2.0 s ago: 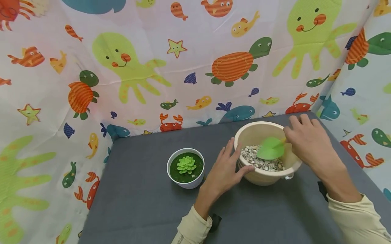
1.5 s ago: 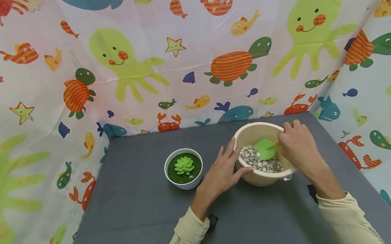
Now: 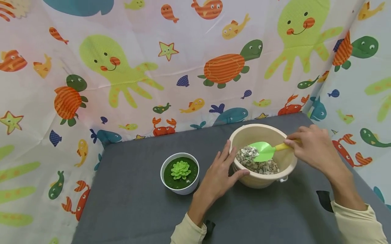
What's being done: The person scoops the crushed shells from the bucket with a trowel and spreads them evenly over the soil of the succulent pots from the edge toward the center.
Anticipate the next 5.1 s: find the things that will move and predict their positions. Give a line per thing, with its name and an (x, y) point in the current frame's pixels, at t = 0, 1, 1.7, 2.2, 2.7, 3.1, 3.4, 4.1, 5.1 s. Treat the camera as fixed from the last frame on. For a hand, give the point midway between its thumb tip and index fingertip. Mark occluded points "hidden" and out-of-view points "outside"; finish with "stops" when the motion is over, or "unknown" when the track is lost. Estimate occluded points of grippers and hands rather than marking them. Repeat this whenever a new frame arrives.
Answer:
green trowel with yellow handle: (272, 149) (273, 147) (257, 145) (244, 145) (233, 147) (227, 149) (223, 150) (210, 157) (188, 162)
left hand: (243, 159) (230, 155) (216, 156) unknown
right hand: (286, 143) (292, 139) (275, 136) (260, 136) (248, 137) (240, 138) (235, 139) (222, 146) (197, 151)

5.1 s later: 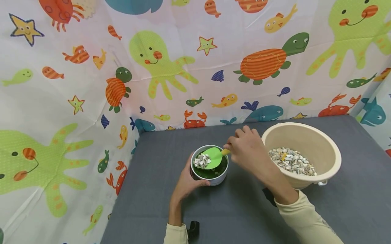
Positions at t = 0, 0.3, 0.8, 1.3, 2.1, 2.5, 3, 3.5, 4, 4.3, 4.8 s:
green trowel with yellow handle: (219, 155) (214, 156) (212, 157) (215, 158) (214, 157) (217, 154) (216, 155) (223, 150) (295, 130) (322, 138) (317, 144)
white pot with green succulent: (210, 165) (208, 165) (208, 166) (211, 166) (211, 165) (214, 164) (213, 165) (216, 166) stops
left hand: (204, 164) (205, 165) (205, 169) (204, 167) (209, 168) (206, 165) (207, 165) (209, 168) (212, 160) (233, 153) (271, 157)
right hand: (229, 145) (222, 149) (217, 151) (221, 155) (225, 155) (226, 150) (226, 150) (237, 146) (317, 131) (340, 138) (327, 143)

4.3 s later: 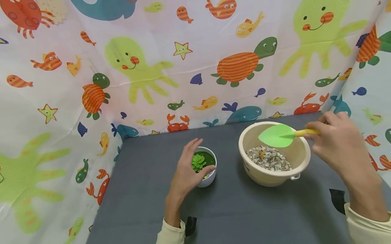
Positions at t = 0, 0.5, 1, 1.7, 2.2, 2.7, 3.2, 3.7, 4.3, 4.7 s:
green trowel with yellow handle: (291, 135) (288, 141) (282, 145) (276, 151) (276, 151) (288, 147) (287, 146) (290, 145) (284, 147) (276, 148)
left hand: (211, 153) (247, 155) (253, 156) (253, 157) (252, 157) (252, 158) (252, 157) (247, 154) (237, 153) (230, 152)
right hand: (306, 134) (297, 139) (293, 144) (283, 148) (289, 146) (304, 143) (305, 142) (308, 142) (303, 143) (295, 143)

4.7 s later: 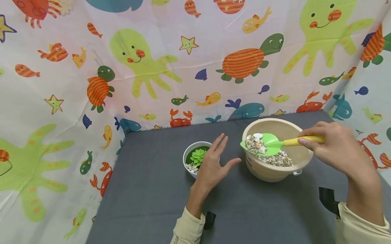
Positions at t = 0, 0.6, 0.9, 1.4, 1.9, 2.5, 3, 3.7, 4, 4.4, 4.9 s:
green trowel with yellow handle: (280, 144) (271, 145) (270, 145) (266, 145) (261, 144) (254, 143) (245, 144) (229, 148) (220, 150) (211, 153) (205, 154)
left hand: (234, 148) (229, 148) (228, 149) (224, 149) (220, 149) (215, 149) (209, 149) (201, 153) (196, 155) (192, 157) (196, 160)
right hand: (299, 139) (288, 140) (288, 140) (283, 140) (279, 139) (271, 139) (260, 139) (242, 142) (232, 143) (221, 146) (213, 149)

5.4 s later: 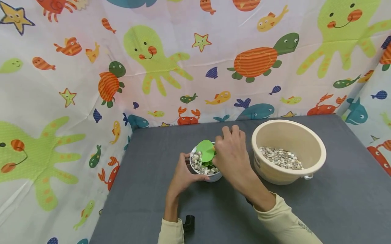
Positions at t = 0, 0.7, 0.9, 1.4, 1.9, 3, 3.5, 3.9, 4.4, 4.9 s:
green trowel with yellow handle: (211, 149) (211, 146) (210, 146) (216, 142) (237, 138) (301, 144) (298, 140) (296, 145) (292, 148) (286, 149)
left hand: (202, 164) (203, 163) (202, 165) (202, 162) (202, 168) (260, 152) (269, 154) stops
right hand: (221, 147) (222, 146) (219, 145) (230, 139) (256, 135) (308, 139) (304, 137) (305, 144) (298, 144) (291, 145)

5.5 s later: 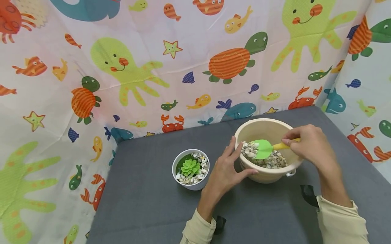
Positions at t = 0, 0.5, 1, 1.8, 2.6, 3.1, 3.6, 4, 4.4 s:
green trowel with yellow handle: (271, 148) (285, 144) (287, 142) (281, 140) (259, 141) (246, 143) (238, 145) (230, 149) (225, 149)
left hand: (250, 156) (249, 156) (249, 156) (232, 150) (216, 150) (207, 151) (200, 152) (196, 154) (192, 156)
right hand: (283, 140) (301, 137) (304, 134) (299, 131) (276, 131) (262, 134) (252, 135) (243, 138) (238, 140)

